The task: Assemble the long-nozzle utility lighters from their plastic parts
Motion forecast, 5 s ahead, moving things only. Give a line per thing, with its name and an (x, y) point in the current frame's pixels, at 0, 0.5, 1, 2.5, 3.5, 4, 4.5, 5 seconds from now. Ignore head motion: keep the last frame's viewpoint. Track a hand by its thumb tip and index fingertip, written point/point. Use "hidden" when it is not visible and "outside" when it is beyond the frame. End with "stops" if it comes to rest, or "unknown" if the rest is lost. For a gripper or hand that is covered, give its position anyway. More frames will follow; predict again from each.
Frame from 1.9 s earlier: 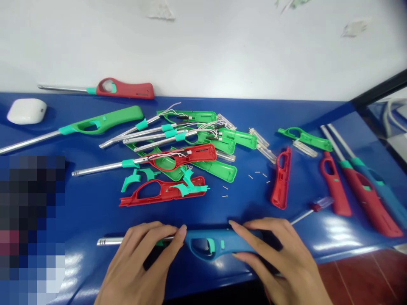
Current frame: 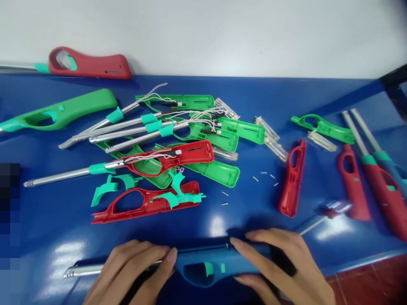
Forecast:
blue utility lighter: (202, 263) (202, 262) (204, 255) (201, 263) (201, 270) (191, 267) (181, 265) (178, 261)
purple-handled screwdriver: (329, 214) (329, 214) (329, 214) (329, 214) (329, 214) (329, 214) (329, 227) outside
right hand: (246, 263)/(237, 245) (245, 261)/(234, 239) (243, 262)/(232, 231) (239, 268)/(230, 242) (254, 282)/(235, 251) (319, 273)/(304, 245) (320, 214)/(326, 221) outside

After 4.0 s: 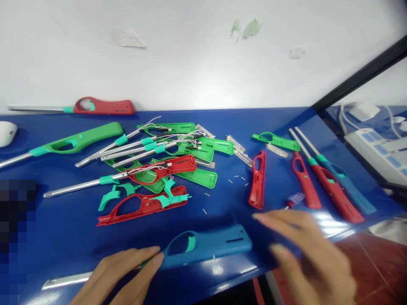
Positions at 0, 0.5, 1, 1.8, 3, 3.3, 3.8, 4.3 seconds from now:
blue utility lighter: (182, 257) (173, 255) (170, 254) hidden (164, 255) stops
purple-handled screwdriver: (288, 205) (289, 215) (314, 210) (202, 210) (235, 242) (237, 248) (237, 253) (231, 267)
right hand: (272, 240)/(258, 220) (279, 204)/(288, 211) (301, 211)/(303, 194) (200, 212)/(200, 214) (226, 239)/(221, 247) (232, 244)/(221, 245) (231, 244)/(219, 244) (233, 251)/(215, 241)

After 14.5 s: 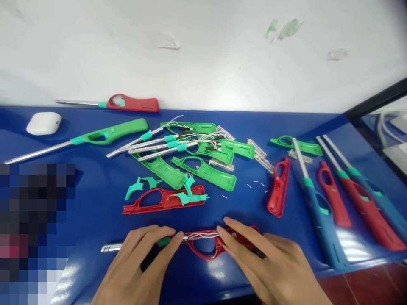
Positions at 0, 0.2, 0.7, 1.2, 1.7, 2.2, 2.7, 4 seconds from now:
teal plastic trigger: (189, 198) (189, 198) (189, 198) (189, 198) (189, 198) (190, 200) (177, 218) (207, 245)
left hand: (149, 257)/(179, 238) (155, 256)/(183, 238) (181, 249)/(207, 235) (180, 247)/(203, 234) (187, 243)/(206, 231) (168, 203)/(175, 198) (160, 228)/(163, 221) (186, 247)/(200, 244)
right hand: (249, 248)/(221, 235) (248, 246)/(219, 232) (256, 200)/(238, 181) (234, 246)/(228, 233) (224, 237)/(229, 240) (229, 239)/(227, 234) (228, 234)/(228, 237) (229, 236)/(229, 241)

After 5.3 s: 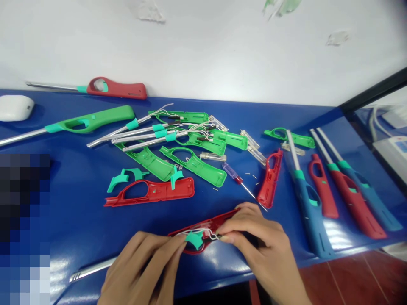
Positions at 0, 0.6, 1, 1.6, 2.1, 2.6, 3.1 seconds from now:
left hand: (171, 242)/(184, 238) (176, 243)/(190, 238) (176, 241)/(191, 239) (176, 241)/(192, 241) (170, 242)/(190, 236) (171, 236)/(188, 231) (167, 237)/(189, 231)
right hand: (219, 227)/(218, 238) (215, 234)/(215, 243) (216, 232)/(216, 240) (216, 237)/(217, 245) (213, 243)/(212, 237) (213, 241)/(211, 234) (217, 240)/(215, 241)

